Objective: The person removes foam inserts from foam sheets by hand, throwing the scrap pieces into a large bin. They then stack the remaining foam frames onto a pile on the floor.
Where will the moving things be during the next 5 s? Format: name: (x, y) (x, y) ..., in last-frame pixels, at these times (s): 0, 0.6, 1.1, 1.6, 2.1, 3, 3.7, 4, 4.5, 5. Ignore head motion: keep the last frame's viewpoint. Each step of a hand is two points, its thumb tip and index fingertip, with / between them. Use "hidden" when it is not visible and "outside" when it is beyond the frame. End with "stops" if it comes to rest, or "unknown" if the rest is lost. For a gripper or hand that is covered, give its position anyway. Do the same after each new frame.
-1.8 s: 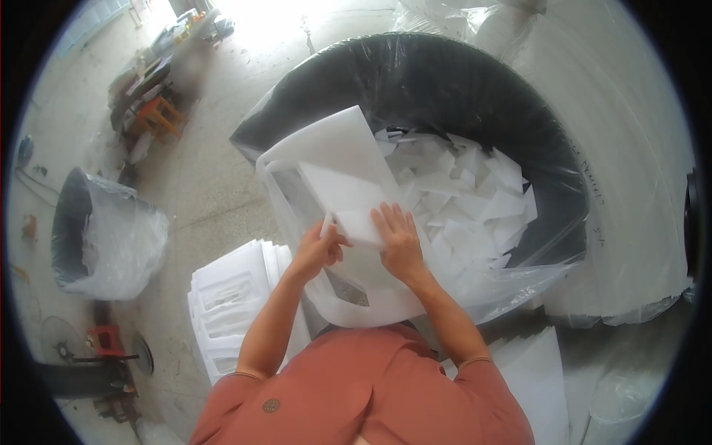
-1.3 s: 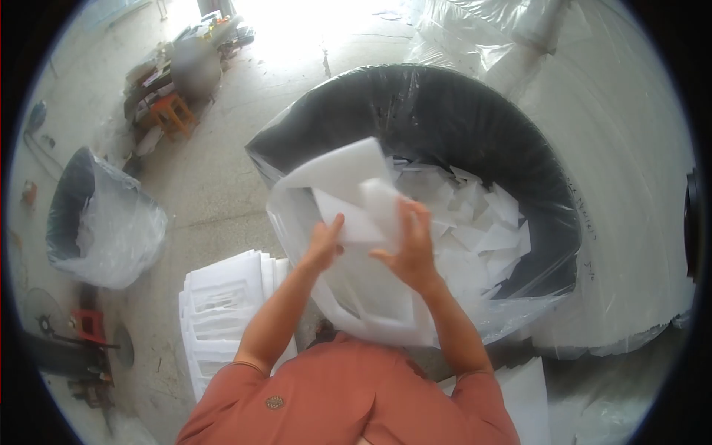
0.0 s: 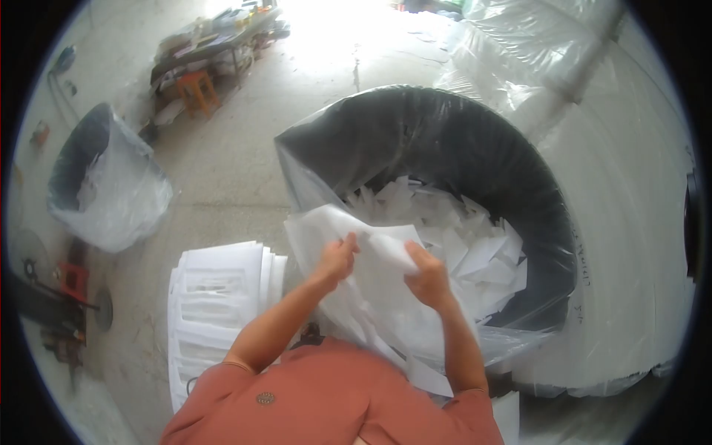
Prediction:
white die-cut foam sheet: (367, 291) (342, 243) (251, 210) (150, 352) (203, 359) (142, 335) (164, 328) (169, 331) (193, 355) (276, 293)
left hand: (350, 231)/(357, 251) (268, 169)/(274, 177) (122, 263)/(120, 238) (200, 419)/(196, 415) (234, 432)/(237, 429) (175, 429)/(167, 421) outside outside outside (238, 374)/(234, 376)
right hand: (408, 273)/(410, 244) (382, 342)/(392, 308) (258, 292)/(245, 275) (205, 393)/(183, 389) (301, 332)/(293, 316) (250, 248)/(241, 250) (225, 320)/(222, 318) (228, 320)/(227, 319) (237, 322)/(244, 324) (304, 292)/(307, 293)

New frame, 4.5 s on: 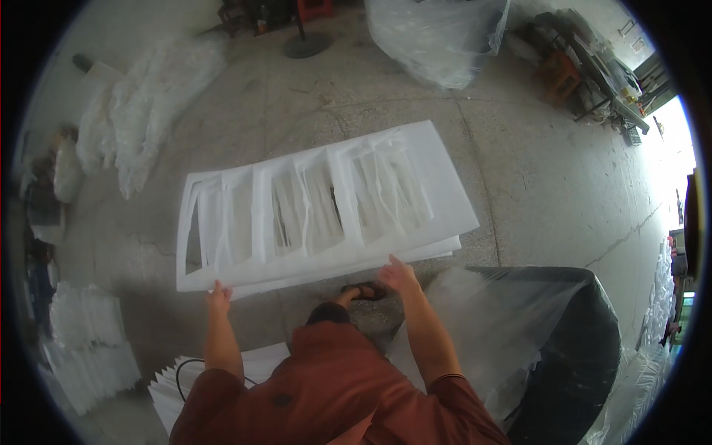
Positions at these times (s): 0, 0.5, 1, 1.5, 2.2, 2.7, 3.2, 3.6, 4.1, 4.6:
white die-cut foam sheet: (328, 209) (379, 229) stops
white die-cut foam sheet: hidden hidden outside outside outside outside outside (509, 357) (498, 418) (489, 422)
left hand: (217, 280)/(216, 283) (323, 262)/(317, 253) (410, 290)/(413, 283) (415, 415)/(421, 413) outside outside (477, 319)/(486, 314) (436, 312)/(452, 311) (465, 427)/(481, 420) (462, 374)/(475, 365)
right hand: (390, 257)/(387, 260) (442, 326)/(440, 323) (340, 419)/(338, 415) (270, 431)/(271, 423) outside (247, 444)/(264, 442) outside (462, 414)/(459, 413) (456, 421)/(486, 413) (474, 438)/(478, 433)

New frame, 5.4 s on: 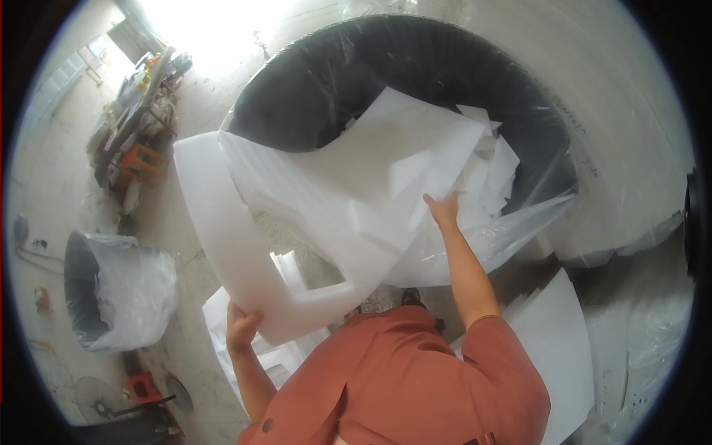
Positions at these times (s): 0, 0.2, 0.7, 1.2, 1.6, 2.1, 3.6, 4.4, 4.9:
white die-cut foam sheet: (328, 211) (320, 201) (317, 212) (329, 205) (316, 205) (299, 204) (298, 253) (245, 270) (316, 236)
white foam insert: hidden (276, 200) (314, 155) hidden hidden hidden hidden hidden hidden
left hand: (261, 313)/(259, 289) (266, 316)/(262, 292) (268, 330)/(263, 304) (268, 323)/(264, 300) (237, 328)/(221, 297) (238, 313)/(195, 301) (309, 278)/(303, 272) (311, 282)/(307, 275) (316, 290)/(306, 276)
right hand: (418, 198)/(440, 190) (336, 221)/(370, 170) (340, 177)/(334, 170) (405, 207)/(408, 202) (412, 223)/(403, 232) (387, 203)/(360, 202) (283, 177)/(261, 121) (274, 199)/(255, 154) (321, 268)/(304, 225)

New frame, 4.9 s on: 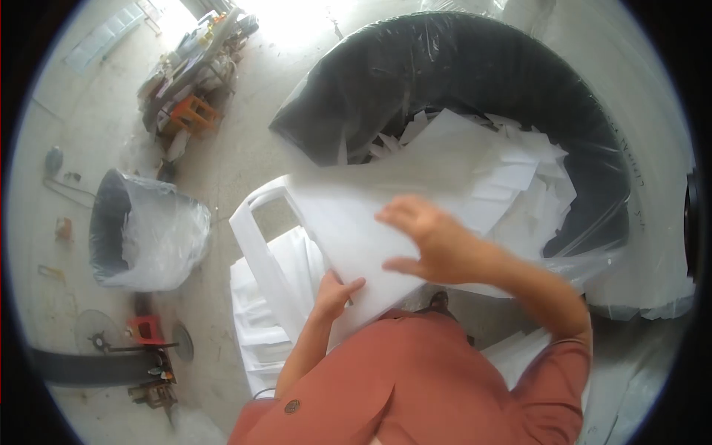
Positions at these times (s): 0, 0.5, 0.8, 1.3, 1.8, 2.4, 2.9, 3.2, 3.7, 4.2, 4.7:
white die-cut foam sheet: (378, 228) (368, 230) (384, 233) (385, 231) (372, 227) (359, 243) (352, 225) (340, 229) (361, 223) (320, 220) (336, 231)
white foam insert: (339, 245) (342, 254) (349, 263) (443, 213) hidden hidden hidden hidden hidden hidden hidden
white foam insert: hidden hidden hidden hidden (349, 227) (396, 192) hidden hidden hidden hidden hidden
white foam insert: hidden hidden hidden hidden hidden (313, 210) (323, 224) (444, 147) hidden hidden hidden
left hand: (363, 282)/(354, 264) (338, 275)/(335, 256) (317, 237)/(321, 233) (314, 231)/(316, 222) (332, 239)/(333, 237) (298, 227)/(301, 226) (290, 237)/(293, 230) (275, 237)/(279, 228) (242, 232)/(247, 215) (253, 251)/(225, 245) (354, 258)/(345, 252)
right hand: (390, 269)/(382, 219) (366, 275)/(358, 252) (374, 268)/(365, 250) (453, 223)/(445, 214) (366, 261)/(360, 215) (381, 225)/(394, 187) (360, 248)/(348, 227) (457, 185)/(451, 180) (474, 230)/(465, 237) (438, 221)/(421, 213) (443, 235)/(426, 221)

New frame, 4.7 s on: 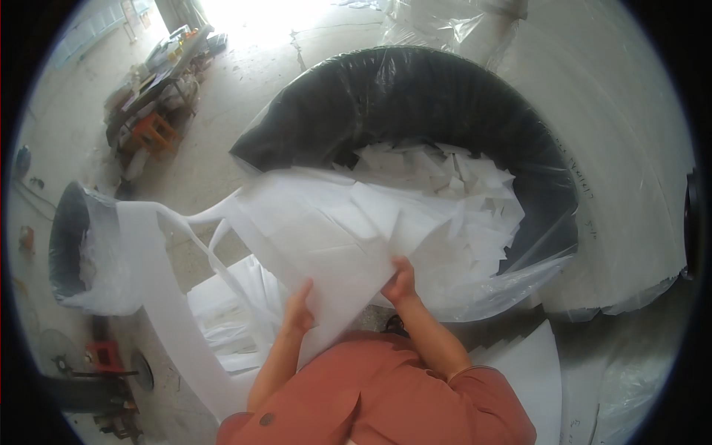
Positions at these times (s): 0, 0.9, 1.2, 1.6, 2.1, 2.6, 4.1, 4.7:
white die-cut foam sheet: (295, 256) (311, 243) (313, 246) (307, 247) (312, 247) (300, 234) (311, 228) (342, 250)
white foam insert: hidden (335, 255) (343, 253) (345, 215) (441, 187) hidden hidden hidden
white foam insert: hidden hidden hidden hidden (335, 205) (373, 207) hidden hidden
left hand: (312, 281)/(303, 276) (312, 266)/(326, 253) (307, 238)/(306, 238) (314, 229)/(320, 221) (290, 220)/(300, 203) (284, 225)/(297, 187) (243, 227)/(222, 219) (373, 260)/(354, 252)
right hand: (395, 257)/(379, 245) (347, 284)/(342, 255) (361, 268)/(357, 246) (354, 250)/(362, 218) (430, 213)/(429, 201) (375, 235)/(370, 214) (428, 242)/(414, 236) (418, 289)/(405, 287)

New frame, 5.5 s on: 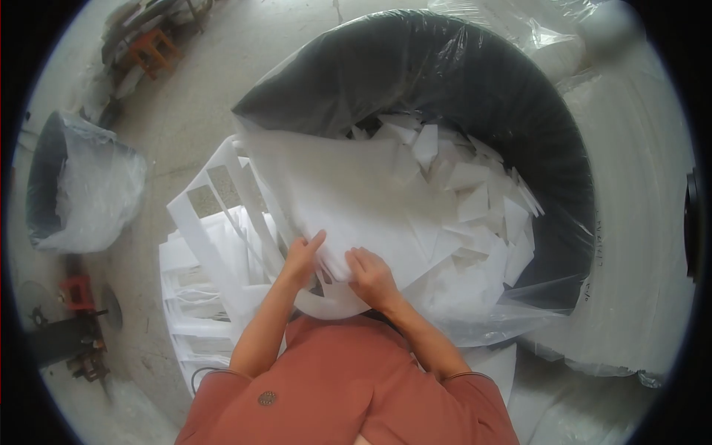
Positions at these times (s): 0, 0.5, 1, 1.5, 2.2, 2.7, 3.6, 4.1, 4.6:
white die-cut foam sheet: (317, 222) (322, 224) (341, 236) (352, 227) (368, 224) (377, 227) (390, 211) (387, 206) (399, 222)
white foam insert: (334, 250) (370, 252) hidden hidden hidden hidden hidden hidden hidden
white foam insert: hidden hidden (386, 222) (439, 251) hidden hidden hidden hidden hidden
white foam insert: hidden hidden hidden (343, 181) (380, 210) (503, 170) hidden hidden hidden
left hand: (325, 239)/(321, 234) (329, 219)/(323, 220) (374, 247)/(367, 238) (334, 192)/(330, 192) (354, 177)/(343, 171) (329, 172)/(332, 174) (324, 153)/(332, 150) (391, 237)/(376, 233) (394, 258)/(395, 232)
right hand: (357, 276)/(351, 254) (408, 268)/(408, 249) (391, 266)/(403, 228) (432, 269)/(447, 236) (405, 233)/(411, 203) (463, 210)/(520, 181) (472, 231)/(454, 230) (435, 269)/(418, 255) (436, 282)/(454, 247)

